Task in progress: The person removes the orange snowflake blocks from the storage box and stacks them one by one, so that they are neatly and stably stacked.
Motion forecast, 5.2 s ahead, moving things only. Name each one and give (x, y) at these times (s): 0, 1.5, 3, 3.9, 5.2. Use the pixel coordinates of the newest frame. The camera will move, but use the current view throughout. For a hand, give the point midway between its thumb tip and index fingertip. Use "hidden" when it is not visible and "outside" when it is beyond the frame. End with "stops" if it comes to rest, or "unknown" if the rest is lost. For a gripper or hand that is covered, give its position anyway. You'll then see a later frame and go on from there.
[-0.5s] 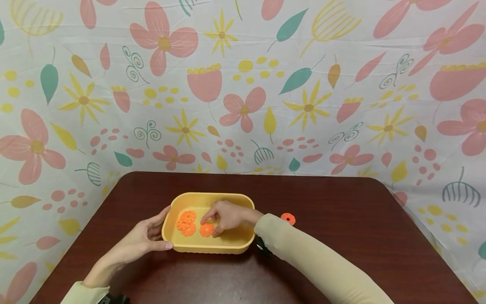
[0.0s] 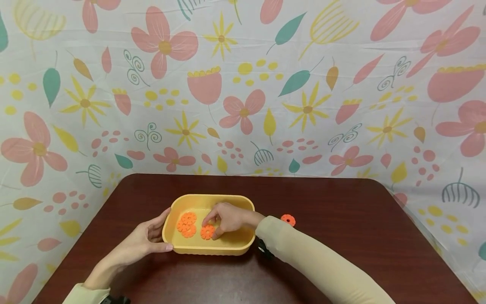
orange snowflake block: (207, 231) (211, 221) (271, 211) (289, 218) (288, 221)
right hand: (216, 234) (219, 223) (280, 212) (298, 218) (297, 220)

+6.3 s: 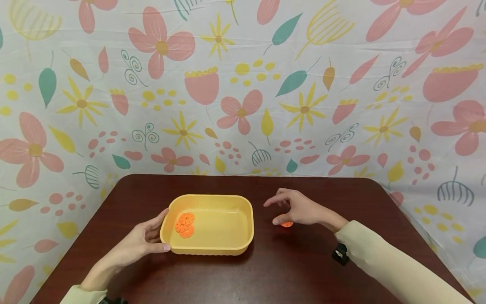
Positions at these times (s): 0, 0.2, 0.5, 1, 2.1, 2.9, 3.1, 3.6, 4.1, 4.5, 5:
right hand: (276, 215) (265, 215) (249, 215) (223, 222) (200, 229) (199, 224) (201, 224) (201, 220) (196, 219) (196, 218) (195, 223)

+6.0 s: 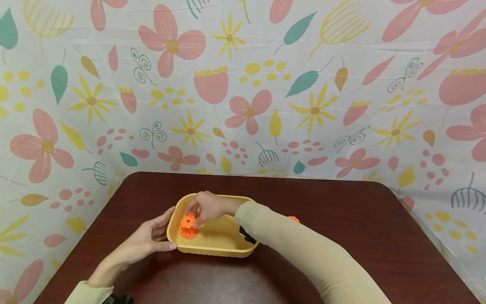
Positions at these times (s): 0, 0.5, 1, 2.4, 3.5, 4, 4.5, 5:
orange snowflake block: (188, 221) (191, 217) (206, 208) (286, 209) (293, 221) stops
right hand: (197, 222) (200, 217) (215, 208) (295, 211) (303, 223) stops

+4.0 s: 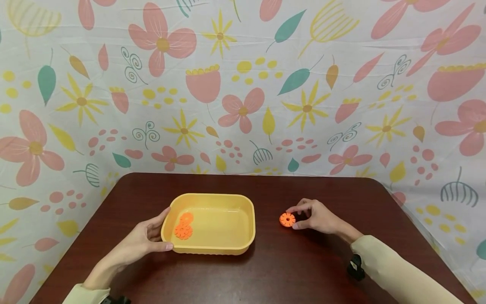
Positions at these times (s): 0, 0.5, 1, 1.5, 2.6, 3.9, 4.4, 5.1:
right hand: (297, 220) (296, 221) (294, 222) (294, 222) (244, 211) (192, 224) (189, 229) (190, 231)

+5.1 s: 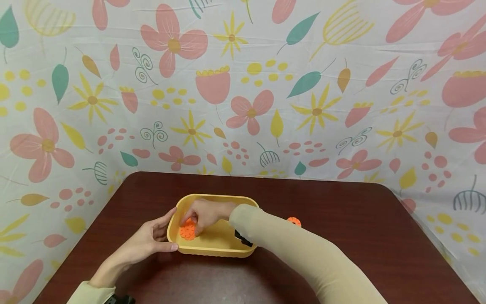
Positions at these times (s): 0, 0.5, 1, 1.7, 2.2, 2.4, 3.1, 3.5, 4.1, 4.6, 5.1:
orange snowflake block: (188, 231) (188, 231) (188, 232) (189, 234) (189, 234) (188, 233) (192, 224) (195, 222) (224, 212) (258, 206) (285, 214)
right hand: (196, 232) (195, 232) (195, 234) (195, 236) (195, 238) (195, 236) (199, 226) (205, 222) (231, 213) (266, 208) (294, 214)

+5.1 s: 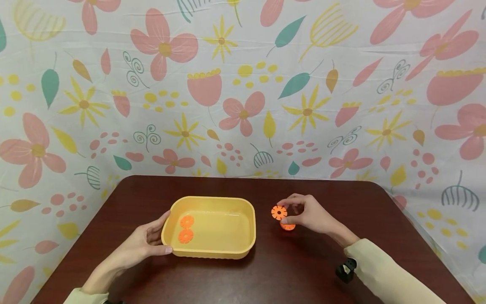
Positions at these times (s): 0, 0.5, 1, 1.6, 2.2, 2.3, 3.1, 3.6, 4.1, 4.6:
orange snowflake block: (279, 213) (288, 218) (289, 221) (288, 222) stops
right hand: (287, 214) (296, 219) (298, 222) (297, 223) (296, 224) (296, 224) (297, 223) (292, 217) (263, 212) (227, 223)

